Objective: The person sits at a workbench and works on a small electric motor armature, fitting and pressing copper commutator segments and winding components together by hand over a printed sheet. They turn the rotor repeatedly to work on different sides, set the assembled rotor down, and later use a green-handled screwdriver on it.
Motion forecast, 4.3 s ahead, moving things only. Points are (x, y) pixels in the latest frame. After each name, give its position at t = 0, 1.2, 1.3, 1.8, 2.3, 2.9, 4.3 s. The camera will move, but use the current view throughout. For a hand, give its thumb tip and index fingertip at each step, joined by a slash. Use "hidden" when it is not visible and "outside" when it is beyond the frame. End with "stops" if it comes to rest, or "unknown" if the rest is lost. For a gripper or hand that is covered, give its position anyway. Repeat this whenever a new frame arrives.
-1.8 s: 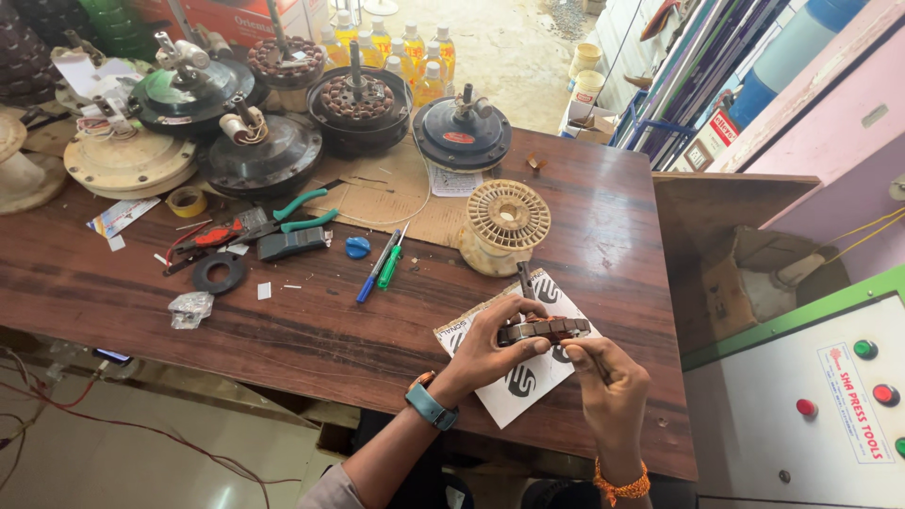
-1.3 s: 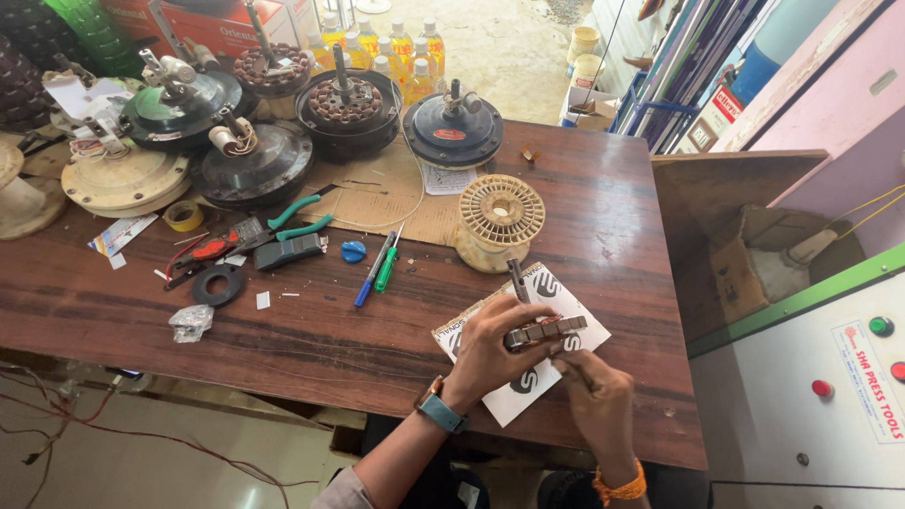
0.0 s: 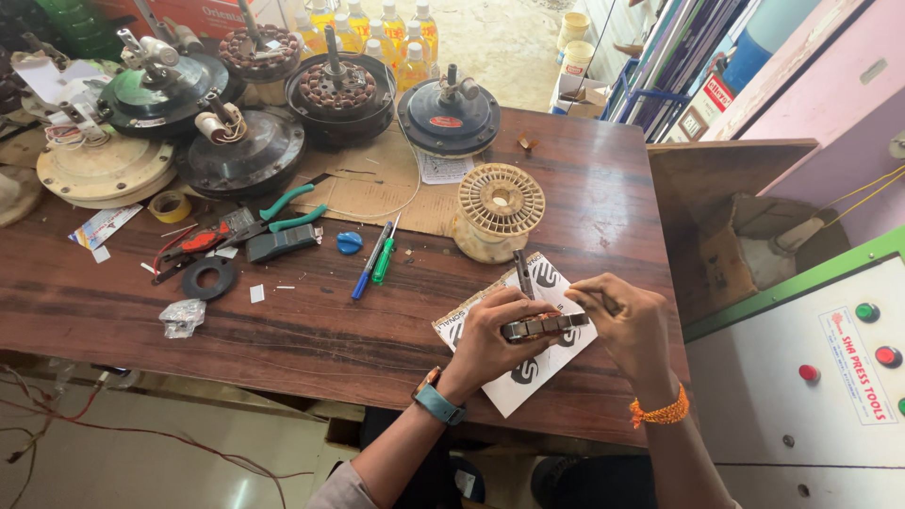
copper-wound motor armature with shaft: (543, 325) (534, 311) (536, 318) (535, 313) (532, 302) (530, 303) (540, 306)
small thin metal winding tool: (605, 301) (580, 276) (579, 275) (573, 271) (584, 290) (575, 331) (633, 289)
left hand: (555, 342)/(554, 312) (530, 341)/(535, 294) (530, 350)/(542, 287) (531, 346)/(542, 296) (530, 326)/(530, 289) (528, 328)/(529, 293) (552, 321)/(545, 290)
right hand: (571, 291)/(574, 285) (547, 266)/(550, 261) (547, 266)/(550, 261) (542, 264)/(545, 256) (548, 283)/(551, 276) (543, 322)/(542, 313) (603, 277)/(601, 269)

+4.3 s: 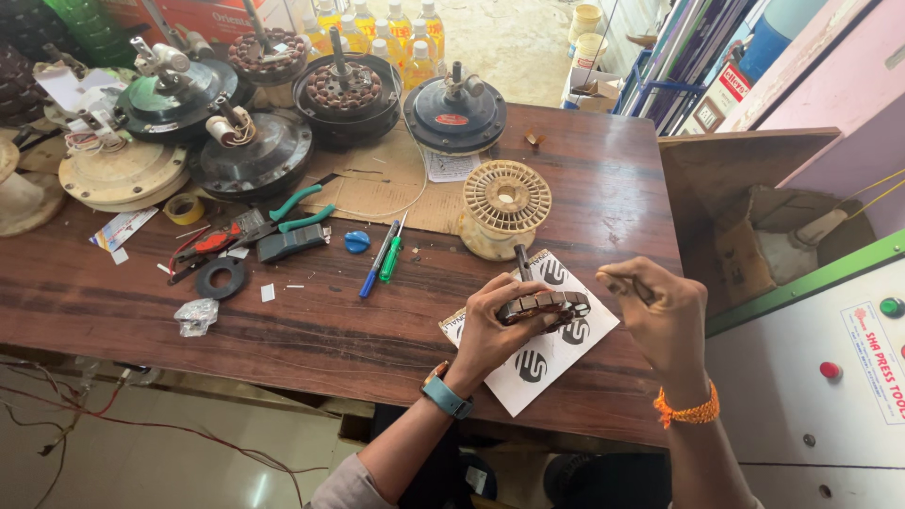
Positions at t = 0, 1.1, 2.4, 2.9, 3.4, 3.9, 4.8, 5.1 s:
copper-wound motor armature with shaft: (543, 305) (539, 305) (549, 300) (555, 306) (549, 306) (550, 322) (542, 319) (552, 325)
small thin metal winding tool: (636, 287) (565, 273) (571, 338) (612, 344) (628, 313) (606, 302) (582, 284) (585, 280)
left hand: (555, 320)/(548, 289) (536, 330)/(555, 285) (551, 311)/(541, 273) (566, 322)/(564, 289) (561, 324)/(561, 292) (560, 357)/(561, 296) (531, 336)/(540, 288) (542, 341)/(563, 318)
right hand: (606, 275)/(604, 267) (535, 271)/(540, 261) (551, 330)/(552, 323) (583, 333)/(583, 330) (594, 302)/(596, 302) (573, 299)/(573, 294) (549, 278)/(558, 272) (549, 271)/(562, 270)

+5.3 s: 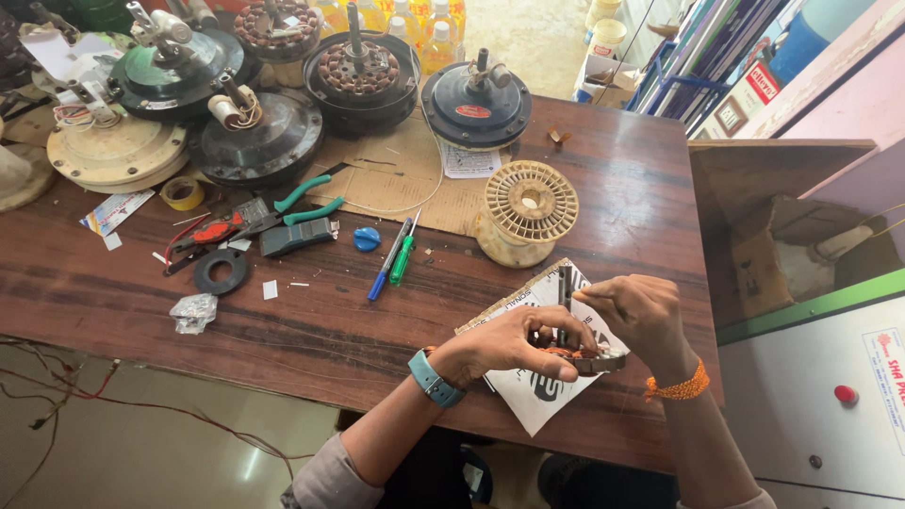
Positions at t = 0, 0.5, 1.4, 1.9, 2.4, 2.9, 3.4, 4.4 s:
copper-wound motor armature with shaft: (580, 359) (581, 371) (568, 338) (574, 333) (597, 358) (576, 334) (579, 346) (567, 369)
small thin metal winding tool: (623, 316) (627, 308) (636, 340) (605, 381) (610, 405) (678, 389) (708, 333) (614, 304)
left hand: (571, 378)/(588, 352) (586, 392)/(595, 358) (573, 344)/(555, 307) (566, 336)/(571, 311) (606, 374)/(596, 323) (575, 335)/(576, 304) (579, 366)/(588, 331) (550, 406)/(585, 321)
right hand: (577, 297)/(591, 297) (592, 297)/(606, 292) (597, 329)/(592, 323) (573, 367)/(571, 361) (581, 387)/(578, 381) (650, 370)/(644, 362) (670, 314)/(668, 309) (579, 293)/(579, 285)

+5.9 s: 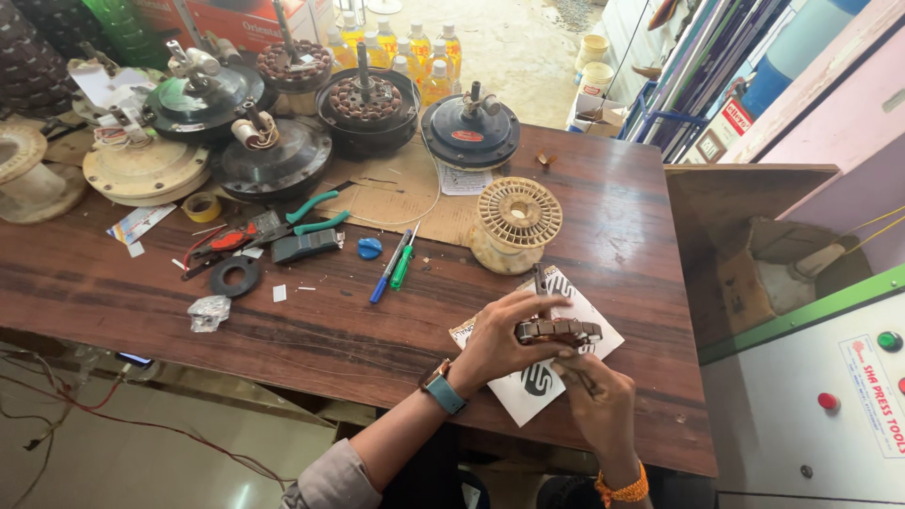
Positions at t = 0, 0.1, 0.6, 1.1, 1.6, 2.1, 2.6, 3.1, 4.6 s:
small thin metal winding tool: (585, 380) (600, 381) (639, 334) (596, 300) (589, 288) (600, 302) (591, 319) (595, 350) (672, 357)
left hand: (567, 351)/(567, 307) (566, 346)/(566, 311) (560, 341)/(561, 312) (551, 355)/(553, 296) (543, 344)/(547, 293) (563, 335)/(549, 307) (562, 341)/(540, 304) (561, 344)/(535, 296) (570, 337)/(563, 315)
right hand: (562, 367)/(563, 361) (572, 367)/(572, 362) (607, 320)/(607, 315) (568, 300)/(565, 297) (560, 284)/(570, 282) (571, 298)/(572, 294) (558, 311)/(557, 307) (563, 337)/(566, 329) (645, 340)/(646, 331)

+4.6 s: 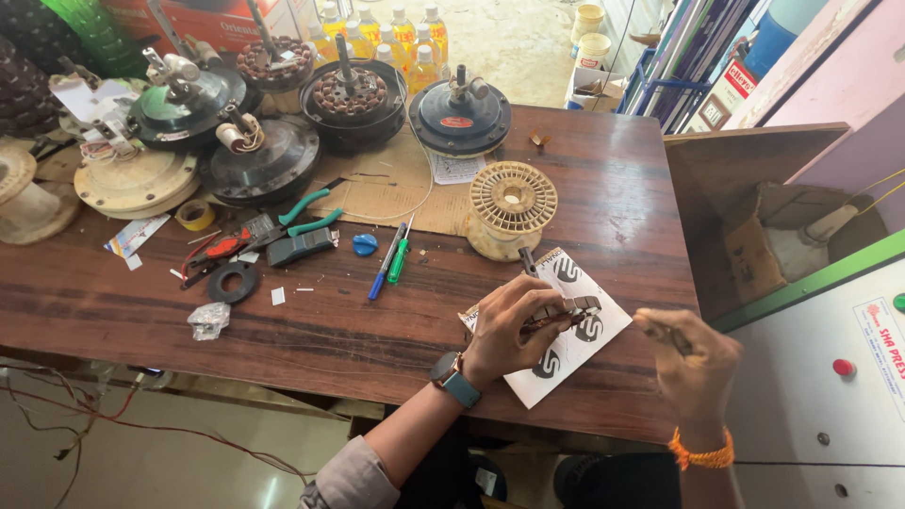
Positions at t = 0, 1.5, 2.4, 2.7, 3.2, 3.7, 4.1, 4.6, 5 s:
copper-wound motor armature with shaft: (560, 311) (541, 305) (556, 326) (549, 324) (559, 317) (568, 310) (571, 323) (562, 328) (558, 327)
small thin metal winding tool: (673, 336) (574, 254) (609, 312) (608, 332) (620, 346) (605, 362) (646, 365) (631, 310) (604, 297)
left hand: (567, 324)/(559, 303) (539, 329)/(548, 300) (578, 345)/(560, 315) (568, 339)/(545, 310) (570, 338)/(534, 286) (567, 318)/(557, 286) (583, 343)/(578, 308) (573, 344)/(572, 309) (566, 357)/(566, 296)
right hand: (645, 321)/(646, 312) (544, 251)/(546, 245) (572, 305)/(574, 297) (572, 318)/(575, 310) (596, 334)/(594, 333) (577, 350)/(578, 351) (619, 346)/(618, 347) (592, 297)/(596, 289) (569, 295)/(579, 287)

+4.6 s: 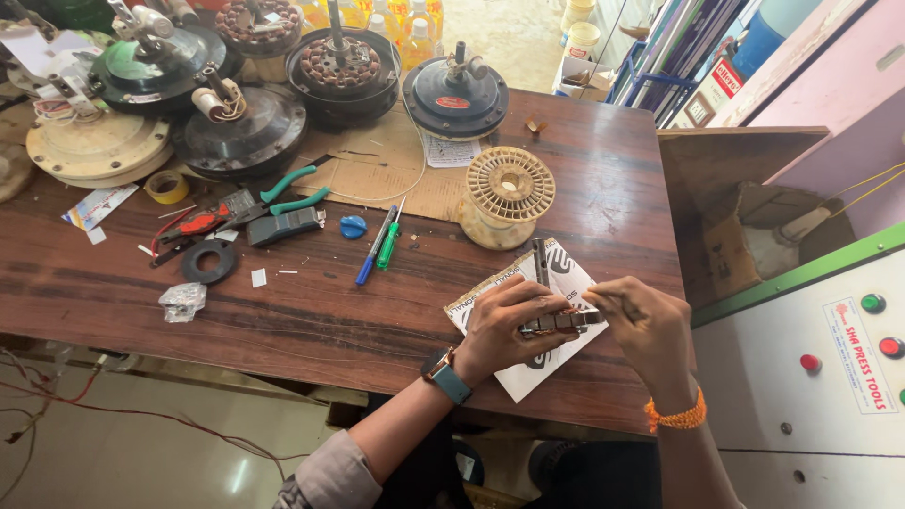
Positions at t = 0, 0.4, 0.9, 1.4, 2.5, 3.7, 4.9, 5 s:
copper-wound motor armature with shaft: (557, 322) (552, 321) (542, 310) (544, 301) (556, 304) (545, 308) (554, 301) (555, 305)
small thin metal winding tool: (626, 307) (600, 293) (602, 303) (603, 313) (644, 332) (583, 272) (614, 327) (616, 330)
left hand: (567, 339)/(568, 304) (560, 352)/(560, 290) (545, 335)/(553, 301) (549, 311)/(552, 290) (568, 320)/(564, 285) (544, 339)/(565, 289) (567, 326)/(532, 287) (566, 329)/(533, 281)
right hand: (588, 292)/(593, 285) (566, 290)/(575, 282) (545, 293)/(554, 284) (569, 306)/(574, 293) (614, 318)/(615, 317) (553, 270)/(567, 263) (576, 315)/(578, 306) (580, 317)/(580, 308)

